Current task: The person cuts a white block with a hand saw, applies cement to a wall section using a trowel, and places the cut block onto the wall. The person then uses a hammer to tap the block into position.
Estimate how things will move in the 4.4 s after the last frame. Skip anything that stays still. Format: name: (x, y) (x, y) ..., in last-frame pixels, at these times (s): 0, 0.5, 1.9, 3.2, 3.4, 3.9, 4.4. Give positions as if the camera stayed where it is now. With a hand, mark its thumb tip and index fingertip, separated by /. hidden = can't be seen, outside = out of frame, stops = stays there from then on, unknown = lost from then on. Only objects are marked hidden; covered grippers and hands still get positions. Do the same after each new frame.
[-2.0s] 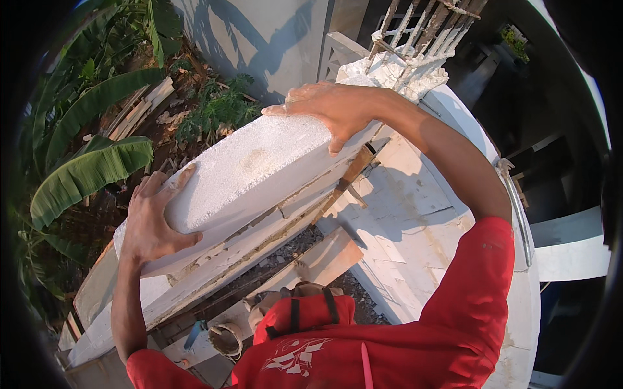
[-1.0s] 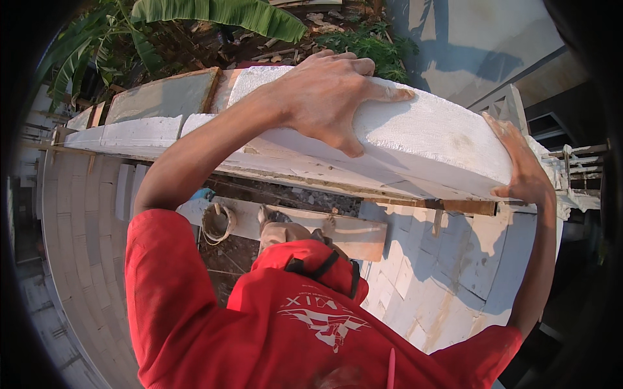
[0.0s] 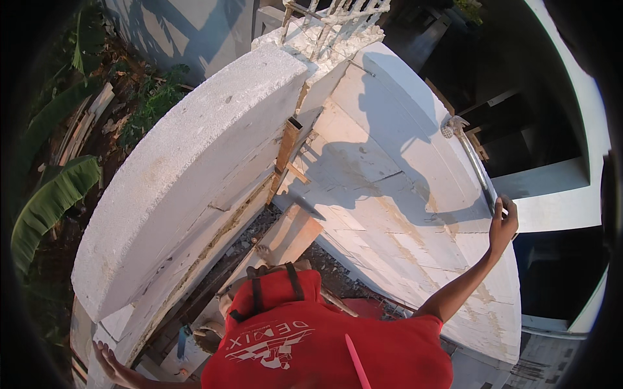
white aerated concrete block: (185, 160) (185, 176) (184, 175) (134, 234) stops
metal claw hammer: (473, 163) (479, 165) outside (75, 231) (53, 243) (59, 247) (49, 229)
left hand: (95, 352)/(89, 342) (114, 299)/(73, 268) (173, 212)/(167, 157) (160, 297)/(141, 290) (161, 291)/(138, 282) (165, 294)/(141, 280) (156, 322)/(136, 306)
right hand: (502, 197)/(502, 194) (484, 170)/(492, 166) (392, 42)/(391, 14) (56, 296)/(52, 291) (46, 299)/(43, 300) (52, 314)/(55, 318) (45, 305)/(37, 290)

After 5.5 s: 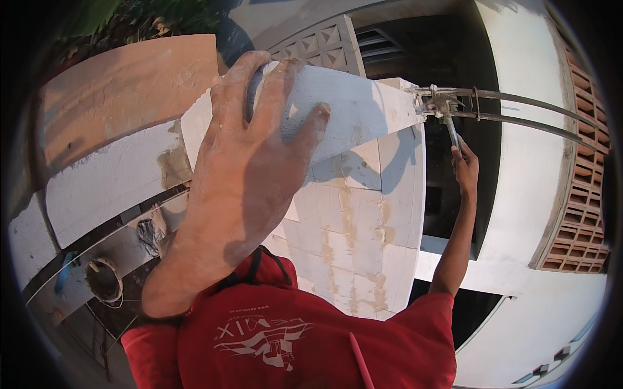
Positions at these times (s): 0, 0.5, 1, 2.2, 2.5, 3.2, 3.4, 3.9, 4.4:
white aerated concrete block: (321, 112) (321, 114) (327, 113) (272, 108) (271, 107) (315, 114) (312, 114) (285, 103) (285, 103)
metal claw hammer: (452, 131) (405, 63) (392, 72) (395, 72) (392, 75) (482, 135) (419, 140) (429, 126) (383, 125)
left hand: (287, 158)/(318, 111) (280, 163)/(321, 113) (293, 173)/(321, 109) (366, 121)/(376, 89) (360, 122)/(381, 89) (262, 196)/(283, 70) (259, 179)/(284, 72) (249, 233)/(247, 169) (192, 186)/(171, 121)
right hand: (453, 147)/(455, 136) (415, 66)/(411, 55) (407, 77)/(402, 67) (397, 76)/(390, 72) (397, 78)/(394, 74) (467, 154)/(476, 145) (429, 162)/(436, 152) (429, 159)/(434, 145) (404, 166)/(407, 140)

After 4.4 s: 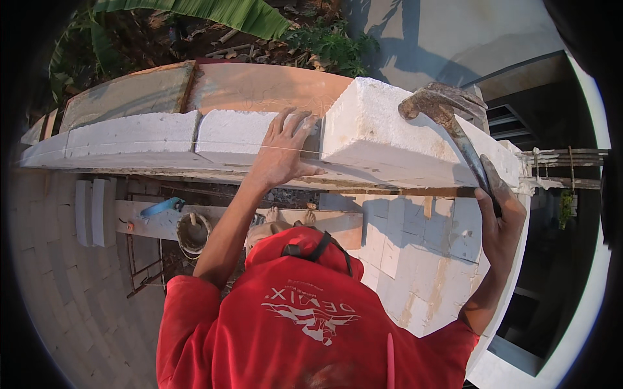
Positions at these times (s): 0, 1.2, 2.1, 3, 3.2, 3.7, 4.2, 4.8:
metal claw hammer: (462, 146) (437, 177) (279, 205) (263, 231) (247, 234) stops
left hand: (314, 172)/(315, 117) (312, 171)/(299, 118) (246, 300)/(249, 298) (218, 240)/(223, 241) (217, 236)/(223, 234) (211, 238)/(215, 238) (218, 239)/(223, 238) (219, 239)/(224, 239)
right hand: (481, 191)/(486, 166) (427, 215)/(430, 193) (292, 208)/(295, 206) (266, 235)/(269, 233) (231, 218)/(229, 214) (201, 225)/(201, 223) (203, 221)/(202, 215) (206, 221)/(203, 216)

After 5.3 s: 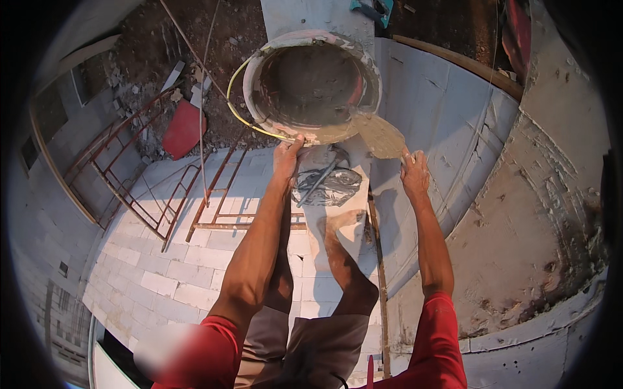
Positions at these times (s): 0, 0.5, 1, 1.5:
wooden-handled trowel: (391, 146) (361, 126) (422, 161) (399, 74)
right hand: (403, 168)/(402, 147) (374, 158)/(370, 158) (432, 182)/(419, 179) (409, 98)/(405, 104)

